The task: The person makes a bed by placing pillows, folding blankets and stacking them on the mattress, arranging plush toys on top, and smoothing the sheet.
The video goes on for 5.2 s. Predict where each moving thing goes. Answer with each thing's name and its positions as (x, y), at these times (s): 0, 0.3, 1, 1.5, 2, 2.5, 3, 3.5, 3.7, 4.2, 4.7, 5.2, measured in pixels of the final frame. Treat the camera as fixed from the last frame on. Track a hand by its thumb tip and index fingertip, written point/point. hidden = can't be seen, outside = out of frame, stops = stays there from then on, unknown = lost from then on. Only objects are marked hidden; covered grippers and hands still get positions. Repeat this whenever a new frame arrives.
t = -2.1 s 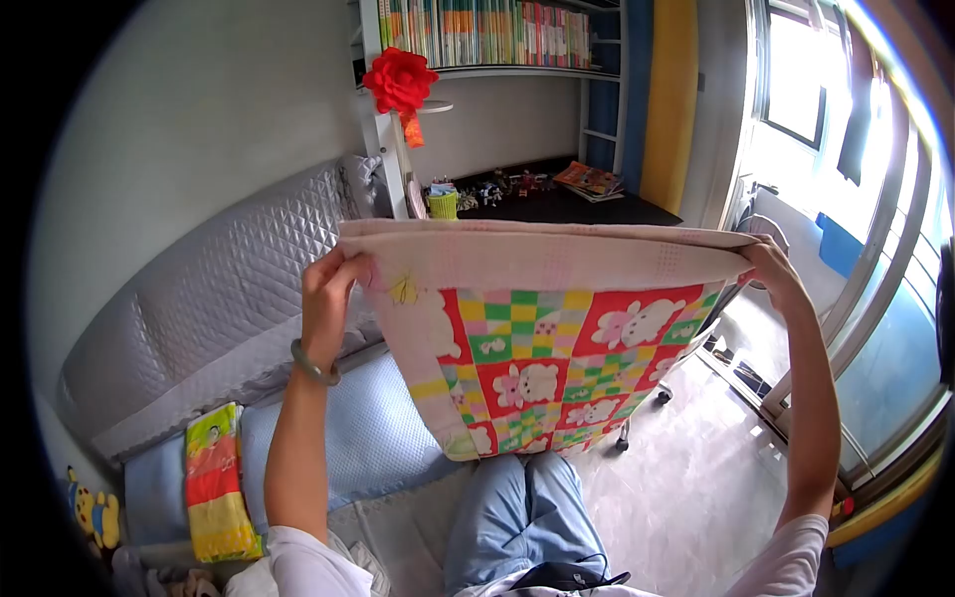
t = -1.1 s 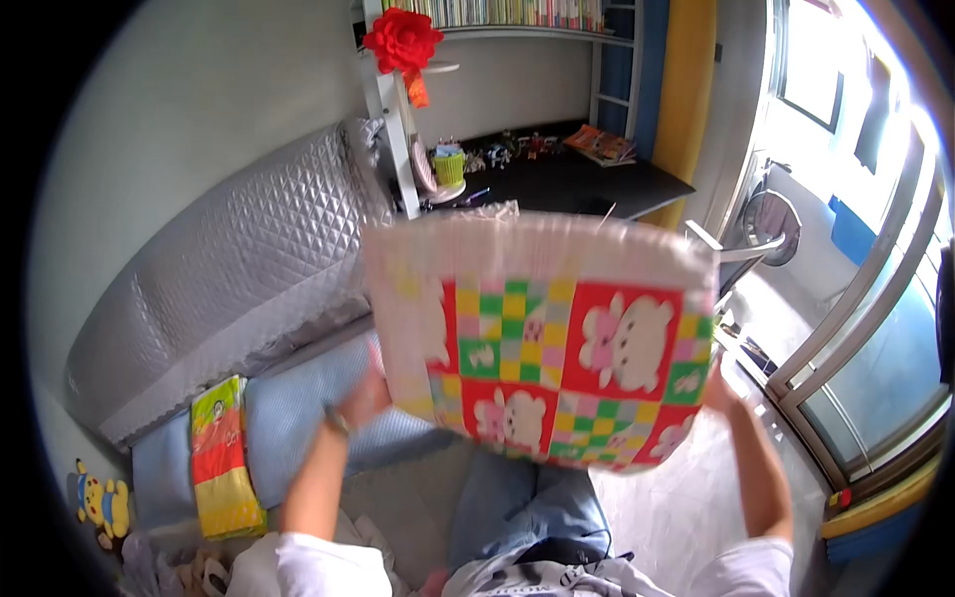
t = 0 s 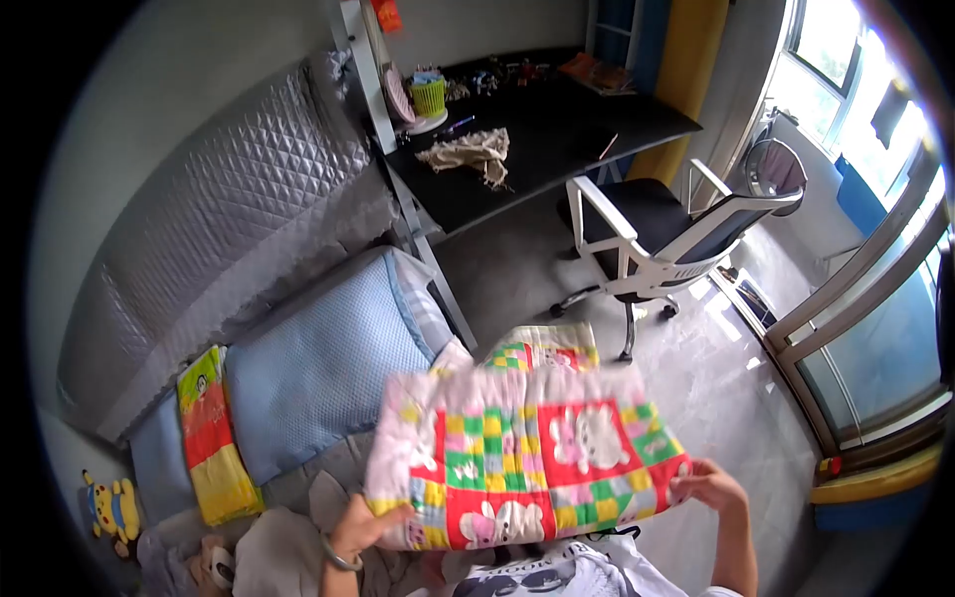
colorful patchwork bunny quilt: (522, 445) (523, 453) (518, 448) (514, 446) (517, 445) (512, 445) (511, 446) (522, 448) (522, 442) (521, 377) (527, 423) (525, 431)
left hand: (411, 510)/(409, 495) (417, 529)/(418, 516) (451, 441)/(447, 427) (440, 432)/(439, 427) (445, 418)/(442, 414) (440, 429)/(433, 432) (428, 426)/(421, 427) (438, 387)/(450, 397) (446, 371)/(442, 375) (436, 331)/(430, 320) (413, 387)/(421, 380) (437, 434)/(430, 443)
right hand: (674, 482)/(666, 470) (668, 488)/(660, 481) (565, 427)/(557, 405) (568, 434)/(566, 420) (572, 427)/(573, 412) (572, 425)/(583, 410) (573, 426)/(583, 411) (596, 381)/(598, 395) (594, 366)/(592, 372) (611, 311)/(605, 306) (646, 382)/(645, 383) (619, 427)/(618, 426)

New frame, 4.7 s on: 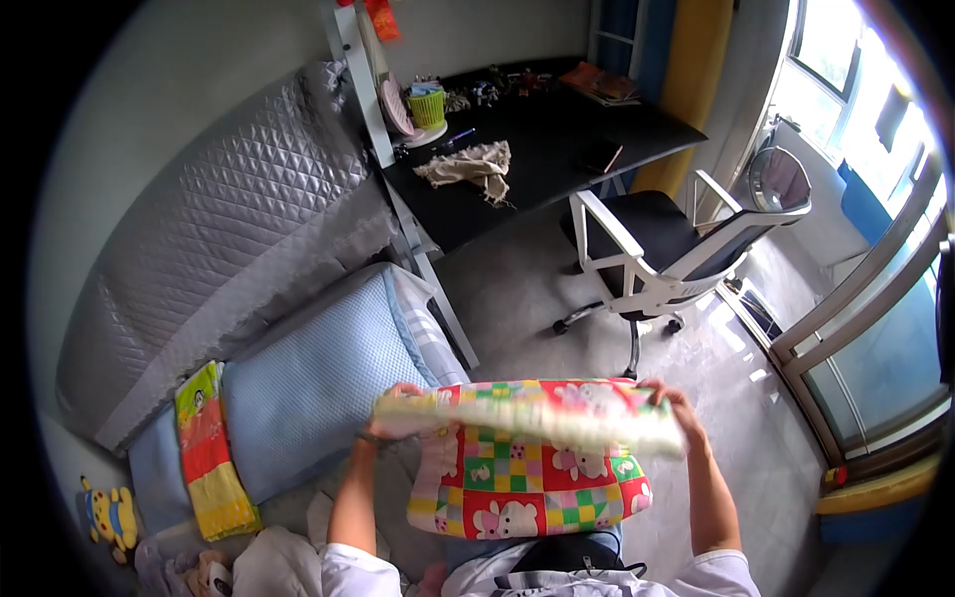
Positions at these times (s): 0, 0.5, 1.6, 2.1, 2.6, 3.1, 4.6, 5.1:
colorful patchwork bunny quilt: (530, 451) (527, 456) (526, 451) (521, 459) (526, 461) (523, 457) (523, 398) (526, 463)
left hand: (412, 411)/(419, 405) (437, 459)/(430, 466) (442, 491)/(437, 493) (418, 512)/(415, 495) (494, 500)/(483, 458) (459, 428)/(450, 424) (412, 377)/(416, 357) (404, 466)/(422, 466)
right hand: (652, 407)/(652, 408) (625, 451)/(623, 449) (628, 468)/(626, 472) (644, 492)/(631, 492) (596, 470)/(606, 437) (598, 422)/(604, 415) (644, 361)/(636, 347) (634, 458)/(627, 445)

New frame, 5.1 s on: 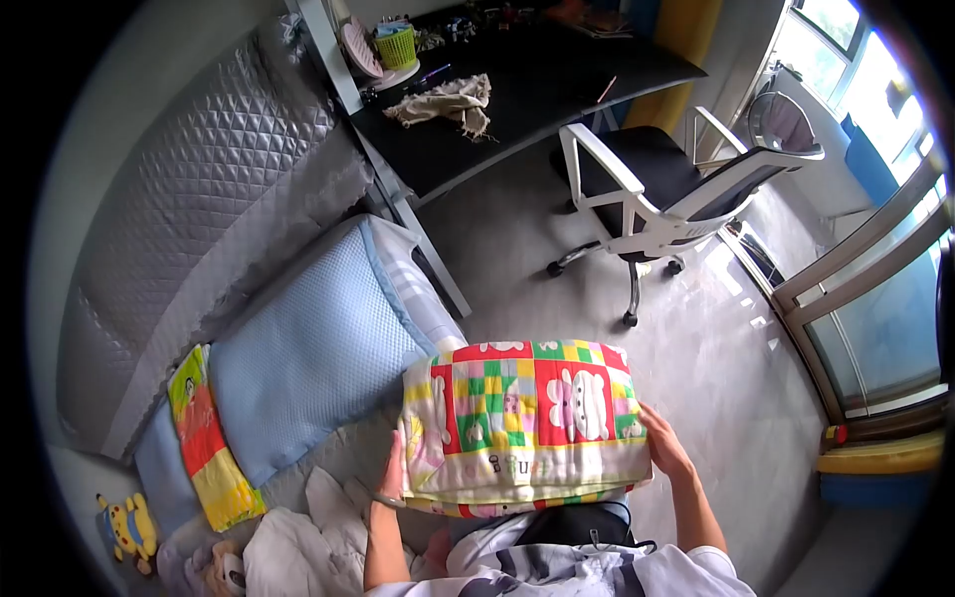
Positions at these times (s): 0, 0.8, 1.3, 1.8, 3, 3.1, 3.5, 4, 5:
colorful patchwork bunny quilt: (525, 424) (522, 430) (521, 434) (517, 434) (517, 433) (517, 432) (521, 432) (516, 385) (524, 426)
left hand: (395, 435)/(415, 432) (440, 488)/(453, 471) (437, 503)/(448, 499) (433, 505)/(442, 498) (464, 517)/(473, 493) (459, 510)/(471, 490) (460, 456)/(468, 453) (516, 430)/(514, 393) (424, 485)/(415, 485)
right hand: (641, 417)/(633, 400) (590, 487)/(582, 464) (613, 495)/(597, 486) (621, 495)/(605, 485) (491, 527)/(465, 481) (489, 530)/(465, 479) (520, 408)/(515, 396) (509, 248)/(511, 240) (636, 459)/(630, 459)

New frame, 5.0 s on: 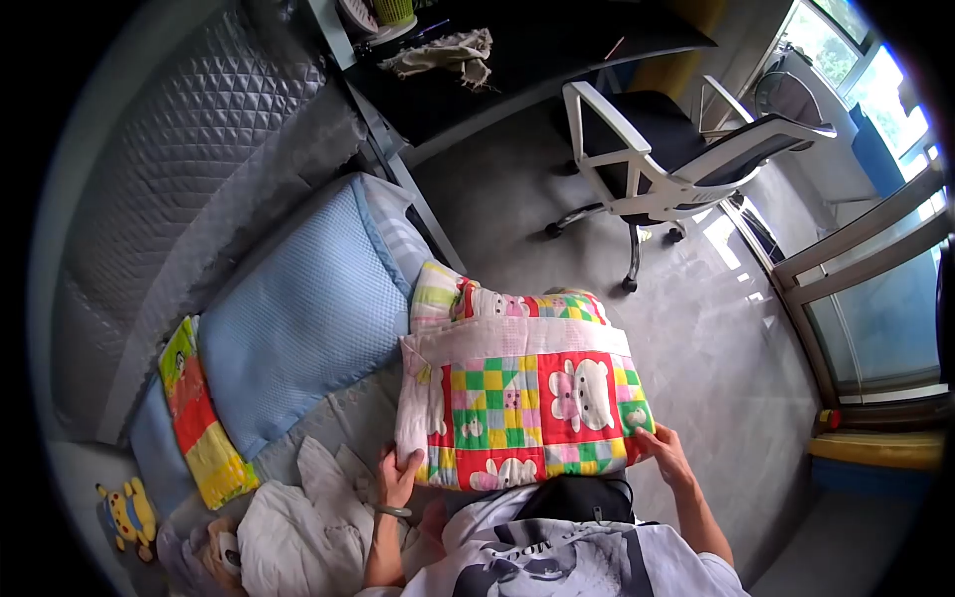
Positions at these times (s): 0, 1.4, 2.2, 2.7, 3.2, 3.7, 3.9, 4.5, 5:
colorful patchwork bunny quilt: (522, 391) (522, 383) (527, 341) (519, 397) (525, 400) (518, 408) stops
left hand: (418, 453)/(409, 453) (440, 271)/(418, 285) (393, 317)/(398, 297) (418, 438)/(401, 410) (398, 444)/(391, 418) (470, 486)/(471, 464) (454, 471)/(467, 458) (456, 494)/(469, 483) (449, 500)/(461, 490)
right hand: (638, 429)/(631, 428) (600, 272)/(597, 295) (677, 301)/(668, 284) (642, 402)/(636, 394) (658, 415)/(647, 414) (596, 483)/(594, 462) (599, 473)/(591, 459) (610, 487)/(601, 481) (629, 480)/(613, 473)

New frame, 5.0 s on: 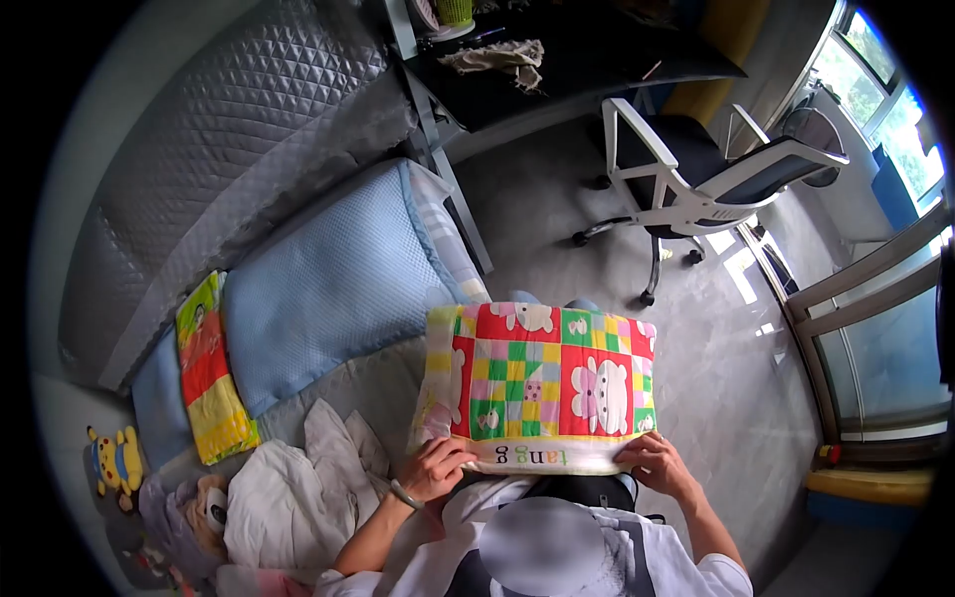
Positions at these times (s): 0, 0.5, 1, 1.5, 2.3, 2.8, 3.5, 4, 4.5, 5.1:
colorful patchwork bunny quilt: (539, 387) (539, 384) (556, 367) (542, 385) (539, 386) (544, 372) (539, 374) (547, 374) (544, 362) (346, 345)
left hand: (457, 471)/(471, 460) (444, 450)/(465, 445) (386, 359)/(403, 315) (452, 312)/(452, 297) (430, 361)/(450, 367) (440, 356)/(437, 355) (446, 377)/(442, 368) (446, 407)/(447, 397) (445, 386)/(445, 365) (279, 439)/(268, 425)
right hand: (634, 471)/(620, 460) (639, 461)/(629, 446) (759, 311)/(752, 279) (647, 308)/(657, 289) (647, 381)/(632, 387) (653, 349)/(664, 336) (661, 389)/(646, 385) (683, 378)/(660, 371) (662, 365)/(650, 350) (381, 258)/(377, 254)

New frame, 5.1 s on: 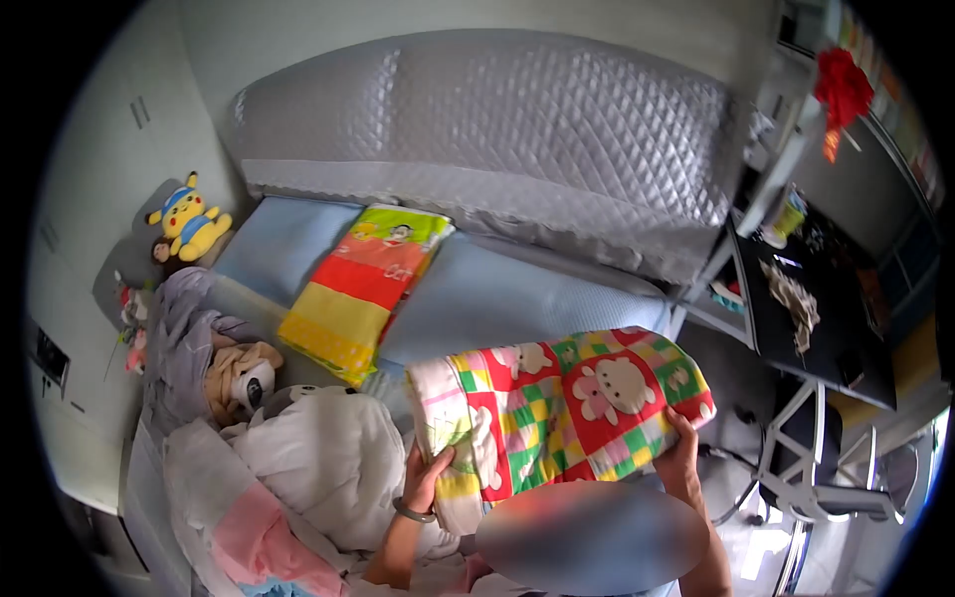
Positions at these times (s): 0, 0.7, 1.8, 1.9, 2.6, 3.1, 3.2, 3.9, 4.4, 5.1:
colorful patchwork bunny quilt: (552, 418) (370, 291) (376, 293) (375, 291) (368, 285) stops
left hand: (450, 450)/(442, 424) (312, 327)/(308, 325) (330, 329)/(306, 317) (329, 330)/(306, 320) (331, 332)/(306, 325) (350, 329)/(339, 307) (348, 328)/(337, 307) (377, 421)/(354, 399) (381, 472)/(369, 455) (380, 473)/(368, 453)
right hand: (673, 412)/(662, 398) (419, 247)/(425, 254) (422, 239)/(437, 235) (432, 239)/(447, 230) (535, 236)/(548, 245) (471, 287)/(477, 266) (461, 302)/(465, 277) (444, 365)/(434, 335) (429, 381)/(422, 370) (613, 451)/(618, 447)

